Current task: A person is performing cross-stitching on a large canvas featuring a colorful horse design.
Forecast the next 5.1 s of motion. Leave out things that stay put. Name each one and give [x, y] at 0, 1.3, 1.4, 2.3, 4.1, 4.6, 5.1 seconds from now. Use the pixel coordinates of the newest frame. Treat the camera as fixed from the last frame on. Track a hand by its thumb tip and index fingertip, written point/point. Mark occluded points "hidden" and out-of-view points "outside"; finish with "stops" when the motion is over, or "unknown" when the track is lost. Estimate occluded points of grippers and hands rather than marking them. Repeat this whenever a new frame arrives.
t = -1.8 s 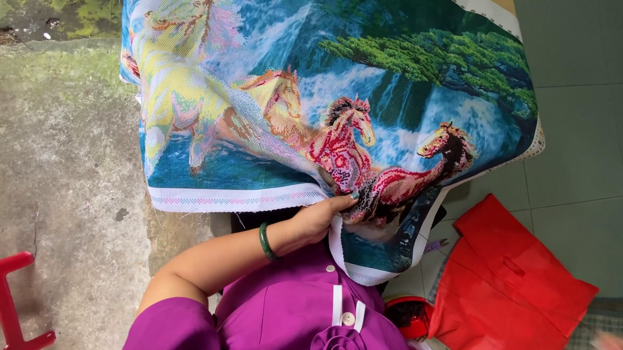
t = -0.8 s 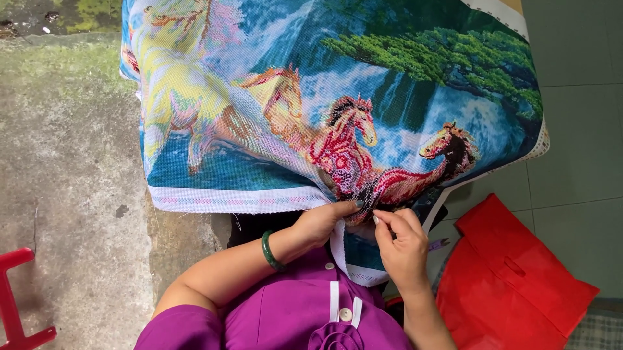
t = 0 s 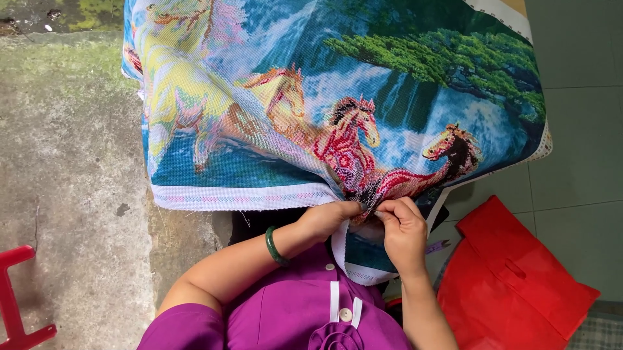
left hand: [382, 206]/[368, 205] [363, 198]/[375, 195] [361, 198]/[372, 195] [365, 207]/[371, 210] [358, 198]/[368, 195] [360, 201]/[368, 193] [362, 205]/[366, 207]

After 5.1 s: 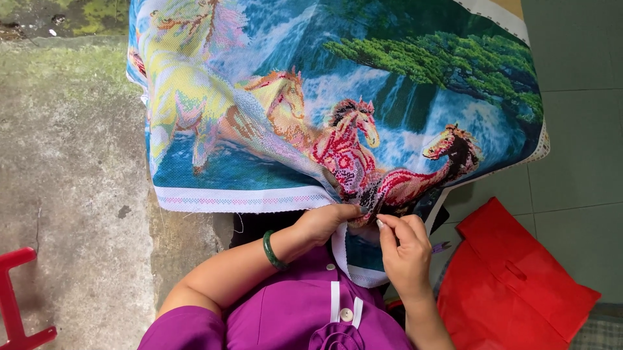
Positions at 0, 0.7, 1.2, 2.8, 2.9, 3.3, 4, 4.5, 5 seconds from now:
left hand: [364, 208]/[368, 210] [364, 208]/[370, 210] [381, 211]/[372, 207] [363, 199]/[374, 194] [362, 198]/[372, 195] [363, 207]/[370, 215] stops
right hand: [383, 224]/[380, 215] [384, 222]/[378, 213] [377, 213]/[376, 216] unknown

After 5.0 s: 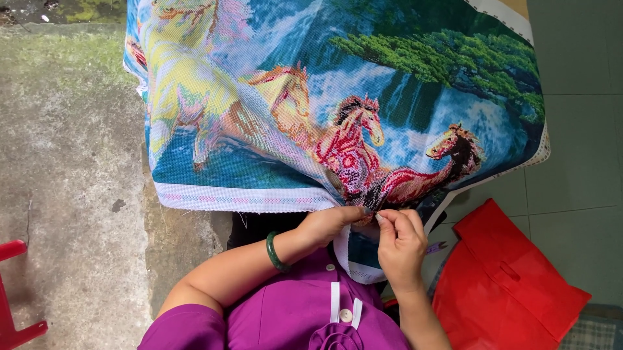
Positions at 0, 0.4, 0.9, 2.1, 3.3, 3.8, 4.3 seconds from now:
threaded embroidery needle: [374, 213] [374, 213] [372, 215] hidden [429, 234] [372, 210] [372, 211]
left hand: [366, 210]/[373, 214] [366, 211]/[375, 217] [373, 208]/[367, 205] [378, 209]/[373, 206] [368, 193]/[371, 186] [375, 195]/[371, 190] [380, 196]/[368, 190]
right hand: [383, 216]/[380, 213] [382, 217]/[380, 213] [379, 212]/[378, 215] [367, 210]/[366, 210] [454, 254]/[454, 240] [389, 211]/[379, 209] [386, 210]/[378, 210]

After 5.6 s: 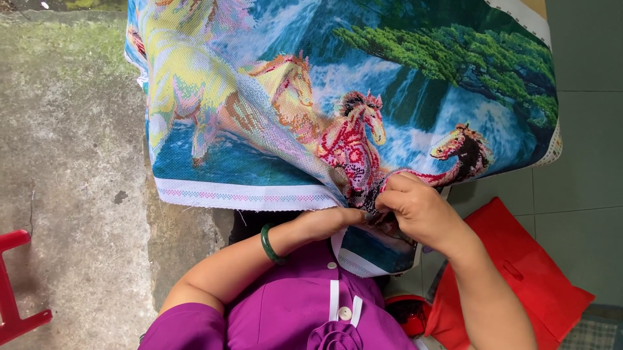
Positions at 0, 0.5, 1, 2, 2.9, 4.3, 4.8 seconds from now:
threaded embroidery needle: [374, 213] [374, 212] [369, 221] hidden [375, 218] [375, 222] [378, 239]
left hand: [380, 211]/[385, 210] [381, 213]/[382, 206] [373, 204]/[376, 205] [369, 204]/[367, 202] [364, 210]/[370, 211] stops
right hand: [388, 194]/[384, 209] [388, 196]/[379, 211] [379, 226]/[378, 217] [597, 320]/[583, 298] [384, 227]/[383, 218] [385, 229]/[382, 221] [389, 239]/[387, 238]

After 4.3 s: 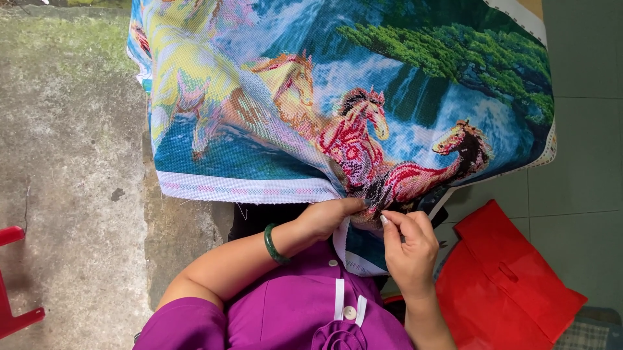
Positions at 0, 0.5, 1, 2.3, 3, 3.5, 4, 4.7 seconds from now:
threaded embroidery needle: [378, 212] [381, 228] [387, 221] [378, 210] [370, 206] hidden hidden [380, 210]
left hand: [366, 200]/[373, 203] [366, 201]/[370, 204] [371, 202]/[369, 200] [384, 205]/[374, 200] [389, 203]/[371, 198] [365, 193]/[374, 191] [370, 198]/[378, 194] [372, 204]/[379, 205]
right hand: [387, 219]/[384, 211] [391, 228]/[390, 226] [397, 221]/[395, 217] [386, 215]/[384, 211] [371, 207]/[375, 199] unknown

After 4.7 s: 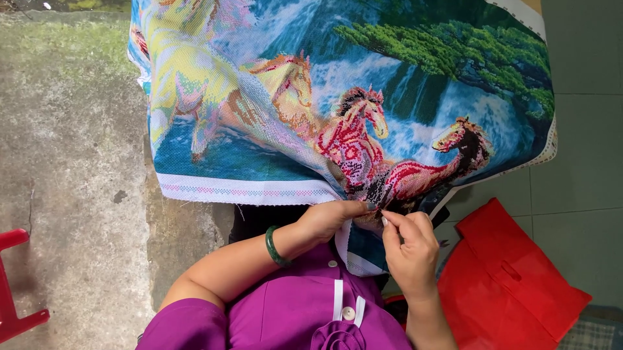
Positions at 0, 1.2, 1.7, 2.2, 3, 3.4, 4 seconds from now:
threaded embroidery needle: [379, 211] [378, 212] [377, 211] [378, 212] [385, 217] stops
right hand: [388, 221]/[385, 210] [387, 216]/[386, 213] [387, 217]/[385, 213] [388, 220]/[384, 213] [394, 217]/[390, 218] [402, 213]/[398, 213] [404, 210]/[402, 211]

